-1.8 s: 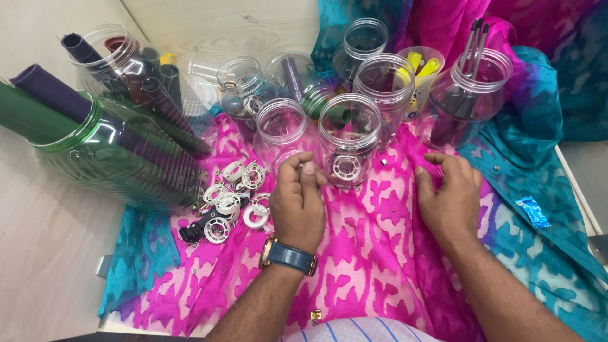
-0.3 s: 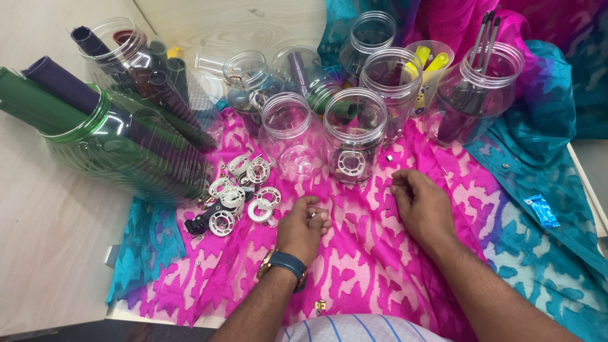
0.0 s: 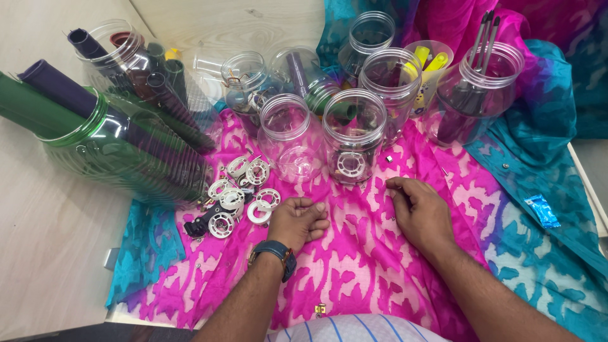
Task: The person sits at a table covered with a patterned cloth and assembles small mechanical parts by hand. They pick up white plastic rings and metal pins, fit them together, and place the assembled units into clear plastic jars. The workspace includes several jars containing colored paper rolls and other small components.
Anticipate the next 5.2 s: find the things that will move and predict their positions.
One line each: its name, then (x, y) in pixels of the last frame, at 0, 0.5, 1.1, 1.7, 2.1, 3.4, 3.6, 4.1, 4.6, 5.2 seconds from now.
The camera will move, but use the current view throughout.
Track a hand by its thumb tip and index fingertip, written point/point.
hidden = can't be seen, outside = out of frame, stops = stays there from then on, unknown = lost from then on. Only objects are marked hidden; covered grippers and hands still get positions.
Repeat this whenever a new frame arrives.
small metal pin part: (314, 214) (319, 210) (319, 210) (320, 211) (319, 213) (326, 217) (325, 218) (341, 186) (330, 187) (318, 207)
left hand: (321, 206)/(313, 203) (323, 202)/(315, 209) (323, 205)/(318, 206) (324, 213)/(319, 207) (324, 214)/(320, 210) (328, 221)/(326, 216) (328, 220)/(326, 215) (342, 185)/(338, 189) (328, 187)/(325, 193) (321, 205)/(323, 215)
right hand: (392, 192)/(391, 183) (382, 214)/(383, 204) (374, 215)/(390, 208) (373, 219)/(384, 211) (380, 212)/(384, 209) (382, 212)/(392, 208) (383, 211)/(394, 209) (414, 166)/(414, 172) (352, 184)/(351, 192) (317, 213)/(320, 217)

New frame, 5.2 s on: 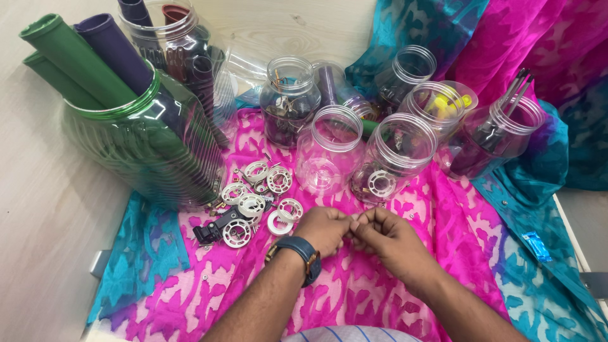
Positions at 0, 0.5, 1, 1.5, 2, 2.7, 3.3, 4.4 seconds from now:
small metal pin part: (353, 220) (356, 239) (355, 242) (357, 243) (355, 241) stops
left hand: (354, 218)/(353, 228) (355, 241)/(351, 238) (352, 240)/(352, 235) (355, 236)/(349, 235) (355, 235)/(349, 234) (349, 234)/(352, 231) (356, 242)/(354, 235) (352, 236)/(352, 235)
right hand: (357, 227)/(357, 231) (364, 242)/(359, 239) (362, 246)/(360, 245) (364, 240)/(355, 237) (361, 246)/(352, 241) (362, 241)/(355, 239) stops

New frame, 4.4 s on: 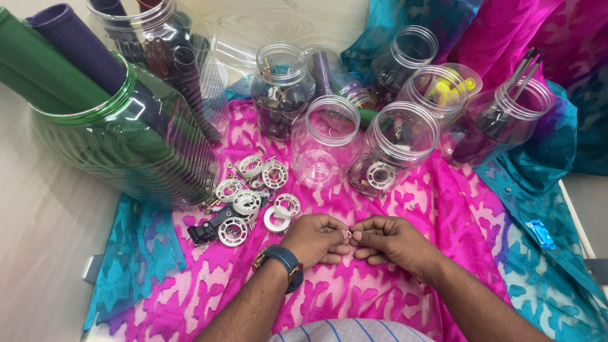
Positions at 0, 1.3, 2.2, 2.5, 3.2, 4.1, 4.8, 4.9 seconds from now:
small metal pin part: (350, 234) (349, 234) (352, 239) (351, 237) (352, 238) (350, 234) (363, 174) (372, 144)
left hand: (346, 233)/(347, 232) (342, 232)/(345, 232) (347, 241)/(348, 237) (347, 241)/(349, 234) (350, 237)/(349, 230) (349, 242)/(349, 231) (358, 183)/(361, 172) (370, 153)/(373, 139)
right hand: (359, 234)/(353, 233) (360, 235)/(353, 232) (361, 235)/(354, 233) (359, 241)/(353, 237) (359, 241)/(353, 239) (359, 239)/(355, 239) (397, 201)/(395, 207) (425, 177)/(424, 180)

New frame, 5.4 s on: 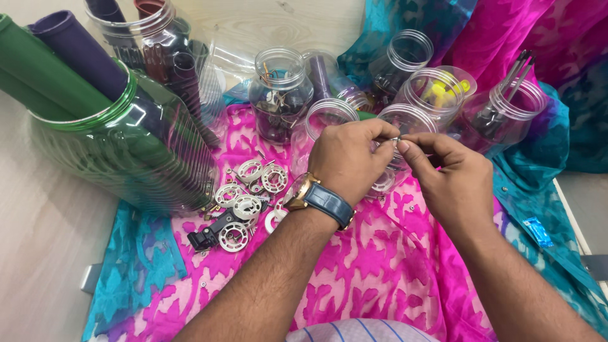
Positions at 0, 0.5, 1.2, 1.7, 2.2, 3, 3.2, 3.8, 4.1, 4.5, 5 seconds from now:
left hand: (393, 142)/(394, 130) (402, 135)/(397, 125) (401, 140)/(400, 127) (400, 141)/(398, 128) (403, 140)/(397, 126) (404, 141)/(398, 129) (402, 143)/(399, 130) (403, 143)/(397, 126) (398, 143)/(397, 126) (375, 183)/(372, 158) (284, 240)/(269, 208)
right hand: (401, 145)/(406, 139) (405, 136)/(415, 136) (406, 136)/(411, 130) (406, 136)/(412, 131) (405, 137)/(412, 131) (405, 138)/(413, 131) (405, 138)/(414, 131) (407, 140)/(413, 133) (405, 145)/(409, 137) (395, 161)/(412, 145) (292, 227)/(285, 196)

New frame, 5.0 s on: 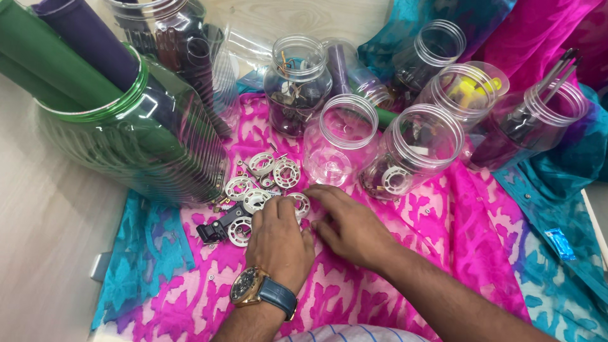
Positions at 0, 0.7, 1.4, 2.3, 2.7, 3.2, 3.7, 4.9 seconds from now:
white plastic ring: (302, 218) (307, 215) (348, 188) (474, 126) (466, 129) (483, 122) (374, 196) hidden
white slotted plastic ring: (298, 204) (306, 203) (318, 191) (456, 120) (447, 127) (454, 126) (355, 204) (334, 216)
left hand: (307, 234)/(292, 200) (304, 224)/(299, 192) (322, 197)/(320, 178) (473, 134)/(466, 94) (465, 139)/(454, 103) (481, 136)/(469, 94) (374, 212)/(362, 178) (301, 260)/(318, 223)
right hand: (316, 222)/(310, 190) (316, 226)/(314, 208) (359, 201)/(358, 187) (467, 138)/(475, 131) (461, 143)/(474, 127) (476, 136)/(492, 122) (379, 218)/(385, 198) (347, 251)/(334, 238)

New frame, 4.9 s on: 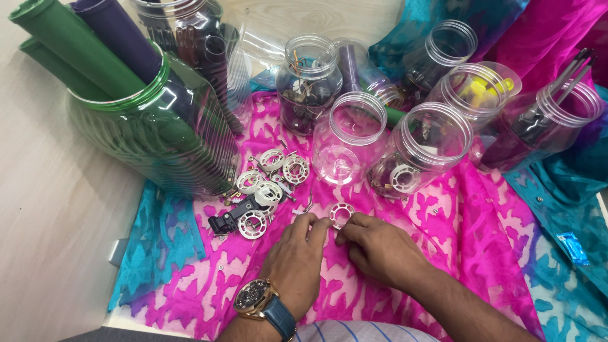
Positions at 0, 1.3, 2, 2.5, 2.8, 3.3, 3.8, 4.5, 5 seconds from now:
left hand: (308, 258)/(325, 221) (298, 223)/(301, 207) (293, 215)/(298, 214) (289, 215)/(293, 211) (291, 217)/(294, 211) (295, 217)/(293, 206) (291, 217)/(290, 209) (304, 202)/(296, 199) (299, 209)/(300, 205)
right hand: (354, 251)/(341, 237) (311, 216)/(308, 207) (307, 215)/(310, 208) (320, 215)/(312, 205) (320, 211)/(313, 200) (313, 202)/(314, 196) (315, 201)/(312, 186) (311, 204)/(305, 192) (308, 210)/(303, 197)

